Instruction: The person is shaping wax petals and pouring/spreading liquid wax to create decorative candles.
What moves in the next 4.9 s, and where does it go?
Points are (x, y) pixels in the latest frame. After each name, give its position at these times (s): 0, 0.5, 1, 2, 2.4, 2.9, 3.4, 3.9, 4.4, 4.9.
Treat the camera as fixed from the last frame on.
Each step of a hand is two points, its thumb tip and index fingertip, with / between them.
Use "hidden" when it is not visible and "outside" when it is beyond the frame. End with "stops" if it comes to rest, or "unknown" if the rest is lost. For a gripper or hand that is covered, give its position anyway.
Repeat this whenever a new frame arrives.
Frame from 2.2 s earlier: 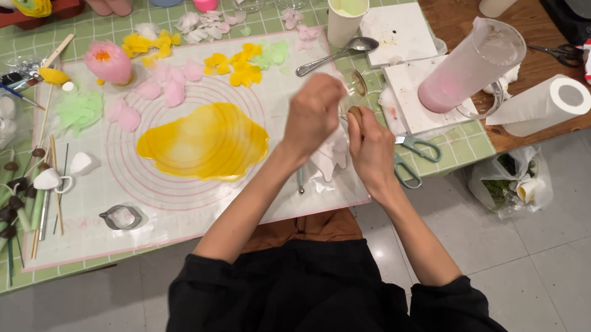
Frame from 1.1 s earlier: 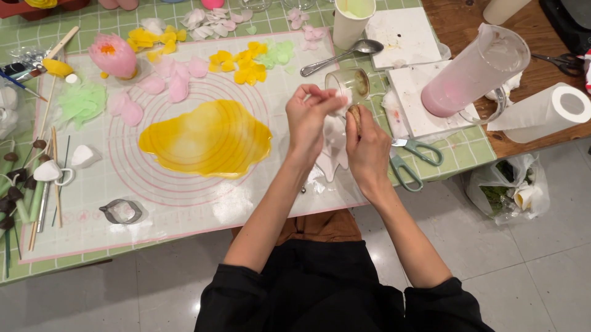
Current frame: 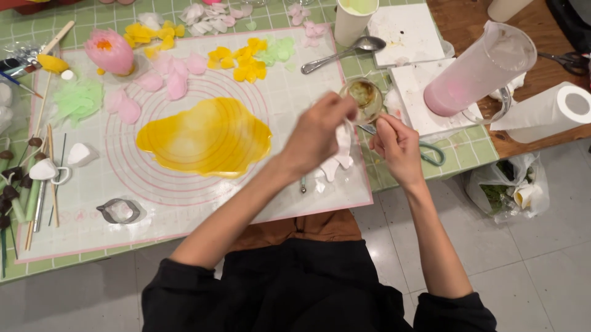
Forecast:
small glass pot with wooden handle: (362, 101) (361, 99) (348, 102) (341, 105) (347, 94) (335, 102) (339, 113) (347, 145) (349, 105) (340, 107)
crumpled white tissue: (345, 132) (357, 91) (348, 100) (334, 116) (312, 105) (316, 111) (315, 104) (302, 89) (288, 75) (320, 95)
left hand: (337, 117)/(348, 106) (348, 114)/(347, 111) (341, 115)/(344, 118) (333, 117)/(338, 112) (308, 110)/(311, 101) (319, 114)/(320, 111) (321, 101)/(313, 98) (351, 125)/(346, 122) (297, 78)/(290, 75) (321, 102)/(320, 95)
right hand: (380, 118)/(368, 122) (372, 122)/(359, 124) (359, 127)/(351, 123) (356, 123)/(352, 121) (359, 119)/(359, 110) (342, 129)/(347, 117) (345, 141)/(347, 132) (364, 147)/(366, 147) (372, 120)/(358, 131) (360, 124)/(352, 129)

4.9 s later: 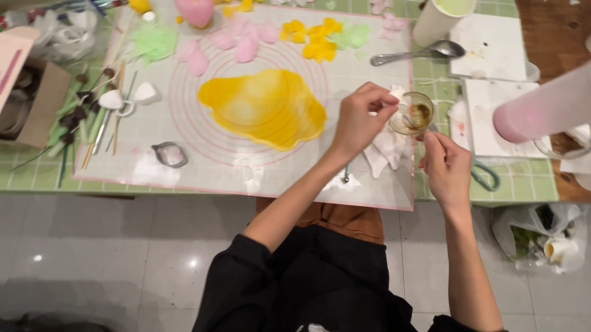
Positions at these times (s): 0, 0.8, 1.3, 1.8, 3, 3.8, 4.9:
small glass pot with wooden handle: (412, 113) (420, 117) (426, 119) (438, 108) (428, 122) (444, 107) (431, 104)
crumpled white tissue: (396, 97) (411, 96) (420, 95) (416, 116) (416, 106) (415, 103) (405, 96)
left hand: (395, 104)/(395, 96) (420, 129)/(423, 123) (423, 102)/(413, 96) (417, 111)/(415, 115) (421, 103)/(411, 106) (417, 108)/(416, 106) (401, 97)/(416, 91)
right hand: (429, 135)/(417, 138) (422, 154)/(417, 156) (438, 142)/(435, 142) (440, 138)/(446, 130) (437, 145)/(436, 142) (453, 135)/(451, 132) (458, 126)/(433, 140)

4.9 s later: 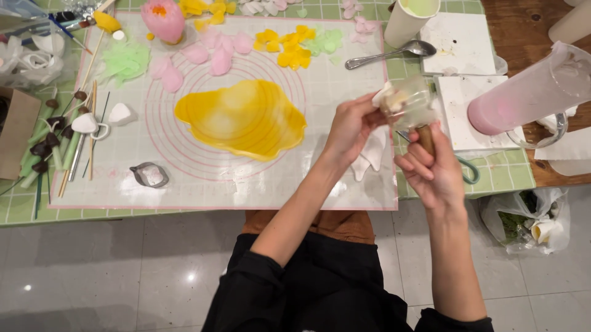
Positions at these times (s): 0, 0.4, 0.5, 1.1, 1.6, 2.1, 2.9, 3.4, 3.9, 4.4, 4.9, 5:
small glass pot with wooden handle: (409, 104) (423, 111) (414, 117) (422, 109) (435, 96) (444, 96) (384, 91) (377, 89) (403, 69) (393, 73) (402, 74) (403, 78)
crumpled white tissue: (383, 97) (384, 128) (376, 107) (387, 113) hidden hidden hidden hidden hidden hidden hidden hidden
left hand: (380, 99)/(394, 92) (377, 123)/(388, 114) (373, 113)/(382, 103) (383, 110)/(379, 109) (498, 144)/(505, 134) outside (378, 44)/(379, 41) (357, 132)/(357, 120) (320, 58)/(334, 63) (343, 61)/(352, 64) (343, 64)/(349, 65) (345, 66)/(348, 65)
right hand: (436, 124)/(414, 139) (440, 137)/(415, 147) (433, 141)/(411, 151) (430, 137)/(435, 130) (450, 132)/(439, 128) (455, 122)/(431, 118) (408, 107)/(389, 115) (400, 103)/(382, 112) (427, 100)/(400, 103) (414, 102)/(389, 105) (421, 100)/(398, 103) (418, 102)/(397, 104)

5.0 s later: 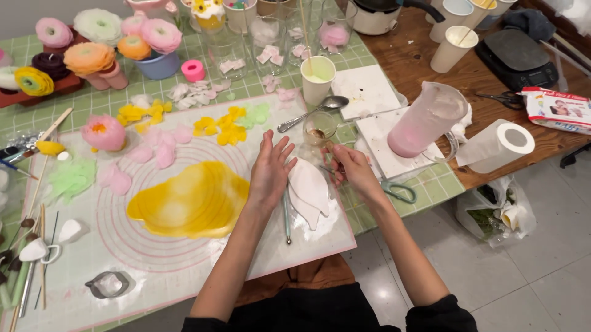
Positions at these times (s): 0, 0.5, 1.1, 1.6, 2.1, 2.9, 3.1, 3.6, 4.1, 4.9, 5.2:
small glass pot with wooden handle: (319, 129) (302, 132) stops
paper cup of green wax: (318, 79) (318, 79) (318, 79) (318, 79) (314, 64) (355, 135) (360, 138) (358, 150) (364, 157) (364, 154) (361, 151)
thin wooden stirring stick: (308, 52) (308, 52) (308, 52) (308, 52) (308, 52) (322, 110) (343, 137) (333, 185) (318, 180) (353, 190) (346, 194)
left hand: (263, 136)/(271, 131) (273, 140)/(271, 126) (266, 152)/(273, 148) (266, 145)/(273, 142) (270, 153)/(278, 149) (337, 113)/(333, 109) (348, 132)/(345, 131) (346, 175)/(346, 171) (319, 165)/(325, 170) (357, 192)/(360, 182) (347, 196)/(352, 190)
right hand: (336, 147)/(321, 153) (317, 143)/(311, 154) (341, 131)/(345, 125) (316, 100)/(350, 67) (304, 82)/(324, 57) (341, 149)/(355, 106) (345, 150)/(357, 113) (343, 161)/(356, 124) (351, 166)/(365, 129) (348, 165)/(369, 126) (345, 167)/(367, 126)

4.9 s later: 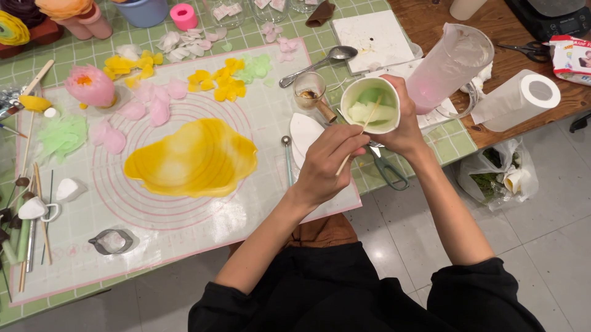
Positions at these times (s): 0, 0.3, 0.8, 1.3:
thin wooden stirring stick: (356, 140) (348, 146) (327, 152) (367, 165)
left hand: (361, 149)/(365, 138) (350, 154)/(355, 146) (333, 147)/(343, 141) (367, 159)/(371, 152)

